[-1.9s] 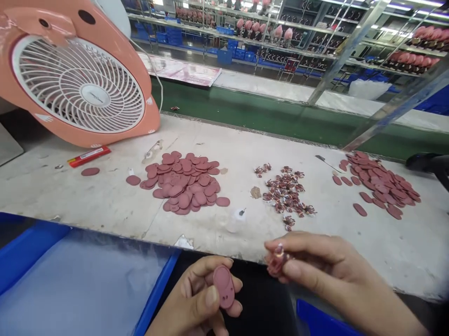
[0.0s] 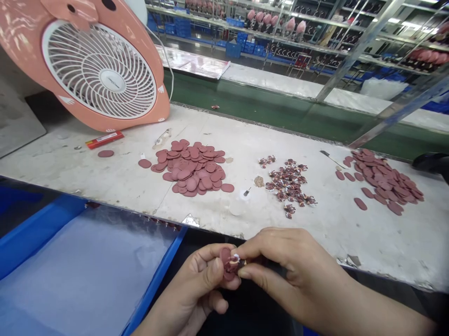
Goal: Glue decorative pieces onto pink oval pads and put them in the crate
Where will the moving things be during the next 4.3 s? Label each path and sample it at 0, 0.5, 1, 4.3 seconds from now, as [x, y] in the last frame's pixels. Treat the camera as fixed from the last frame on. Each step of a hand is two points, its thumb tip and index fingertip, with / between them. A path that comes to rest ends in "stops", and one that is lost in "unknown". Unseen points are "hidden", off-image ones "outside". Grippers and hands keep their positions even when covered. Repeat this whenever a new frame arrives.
pink oval pad: [227, 263] [226, 262] [224, 261] [171, 303]
small decorative figurine: [235, 263] [234, 266] [231, 264] [165, 325]
left hand: [230, 259]/[237, 257] [227, 258]/[234, 253] [223, 256]/[231, 255] [151, 302]/[198, 272]
right hand: [244, 269]/[236, 272] [244, 273]/[232, 275] [240, 270]/[229, 275] [169, 300]/[178, 299]

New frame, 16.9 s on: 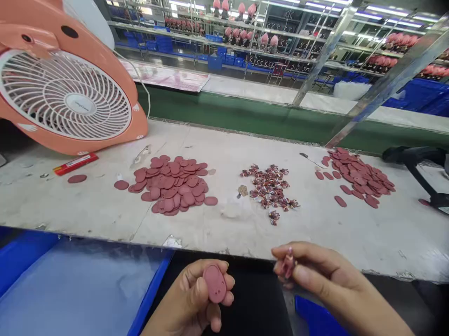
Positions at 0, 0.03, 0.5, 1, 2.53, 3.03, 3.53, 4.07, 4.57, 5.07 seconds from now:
pink oval pad: hidden hidden [215, 313] [219, 306] hidden hidden [217, 296] [217, 293] [210, 296] [190, 294]
small decorative figurine: [287, 265] [283, 275] [233, 308] [231, 303] hidden [224, 298] [225, 301] [224, 301] [217, 295] [194, 291]
right hand: [295, 273]/[276, 257] [290, 280]/[273, 264] [236, 321]/[229, 305] [238, 313]/[227, 309] [254, 273]/[267, 283] [235, 300]/[225, 308] [236, 303]/[224, 317] [232, 304]/[222, 314] [229, 316]/[215, 288] [197, 305]/[184, 292]

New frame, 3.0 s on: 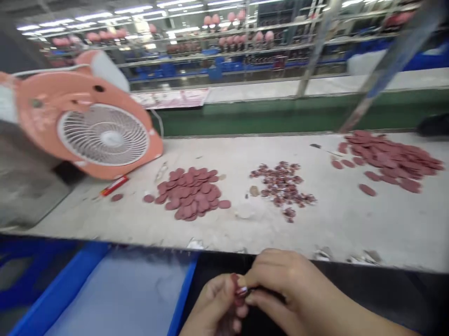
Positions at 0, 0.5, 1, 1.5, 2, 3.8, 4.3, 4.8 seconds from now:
pink oval pad: hidden [236, 289] [236, 287] [230, 290] [212, 288] hidden hidden hidden
small decorative figurine: [242, 291] [243, 294] [242, 294] [236, 289] [214, 284] hidden hidden hidden
right hand: [252, 293]/[244, 300] [254, 295]/[243, 307] [250, 296]/[241, 305] [246, 306]/[231, 280] [217, 295]/[205, 283] unknown

